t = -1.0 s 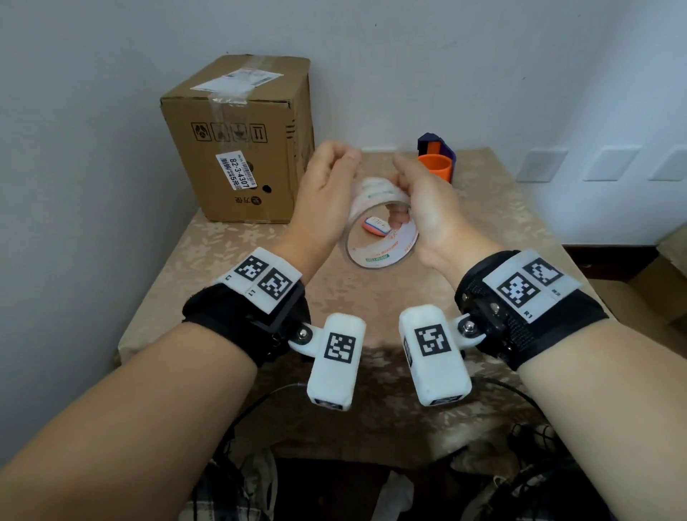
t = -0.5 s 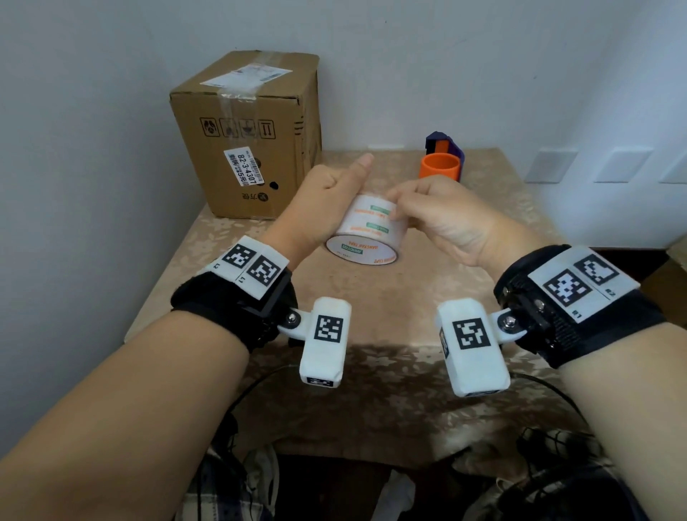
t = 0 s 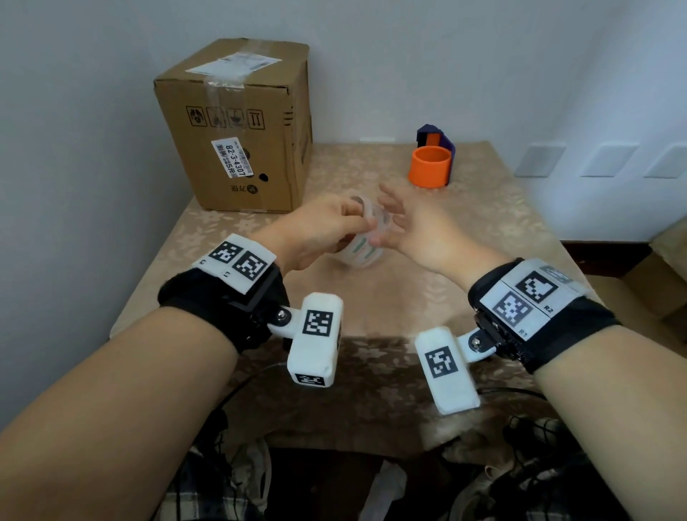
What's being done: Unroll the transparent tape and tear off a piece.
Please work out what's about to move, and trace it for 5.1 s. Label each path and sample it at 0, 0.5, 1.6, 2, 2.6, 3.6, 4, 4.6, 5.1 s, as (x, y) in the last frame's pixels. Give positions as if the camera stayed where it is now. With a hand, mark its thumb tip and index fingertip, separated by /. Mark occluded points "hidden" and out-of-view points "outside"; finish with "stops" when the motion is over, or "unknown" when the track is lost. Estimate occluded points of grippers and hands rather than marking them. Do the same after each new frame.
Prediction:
roll of transparent tape: (362, 232) (358, 235) (346, 241) (343, 239) (351, 239) (359, 240) (357, 238) (344, 230) (351, 227)
left hand: (374, 220)/(382, 233) (355, 219)/(369, 197) (339, 213)/(356, 201) (337, 211)/(354, 199) (344, 217)/(362, 196) (378, 240)/(370, 198) (375, 243)/(367, 193) (367, 237)/(343, 190) (381, 228)/(369, 199)
right hand: (366, 243)/(378, 186) (362, 266)/(365, 207) (347, 265)/(350, 212) (348, 264)/(362, 246) (368, 214)/(357, 204) (378, 213)/(375, 199) (374, 209)/(374, 211) (383, 201)/(382, 207) (374, 196)/(377, 194)

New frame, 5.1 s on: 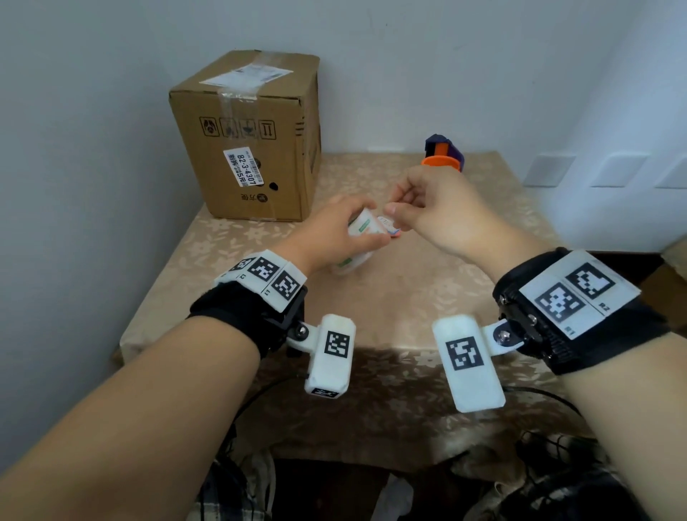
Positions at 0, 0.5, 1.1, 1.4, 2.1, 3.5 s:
roll of transparent tape: (361, 236) (378, 234) (369, 224) (354, 235) (377, 220) (358, 175)
left hand: (392, 238)/(379, 208) (398, 223)/(395, 200) (388, 210)/(391, 209) (369, 197)/(374, 206) (399, 214)/(395, 208) (345, 184)/(351, 171)
right hand: (385, 206)/(388, 205) (408, 201)/(393, 188) (408, 193)/(407, 207) (397, 196)/(398, 197) (394, 179)/(395, 192) (374, 234)/(381, 217)

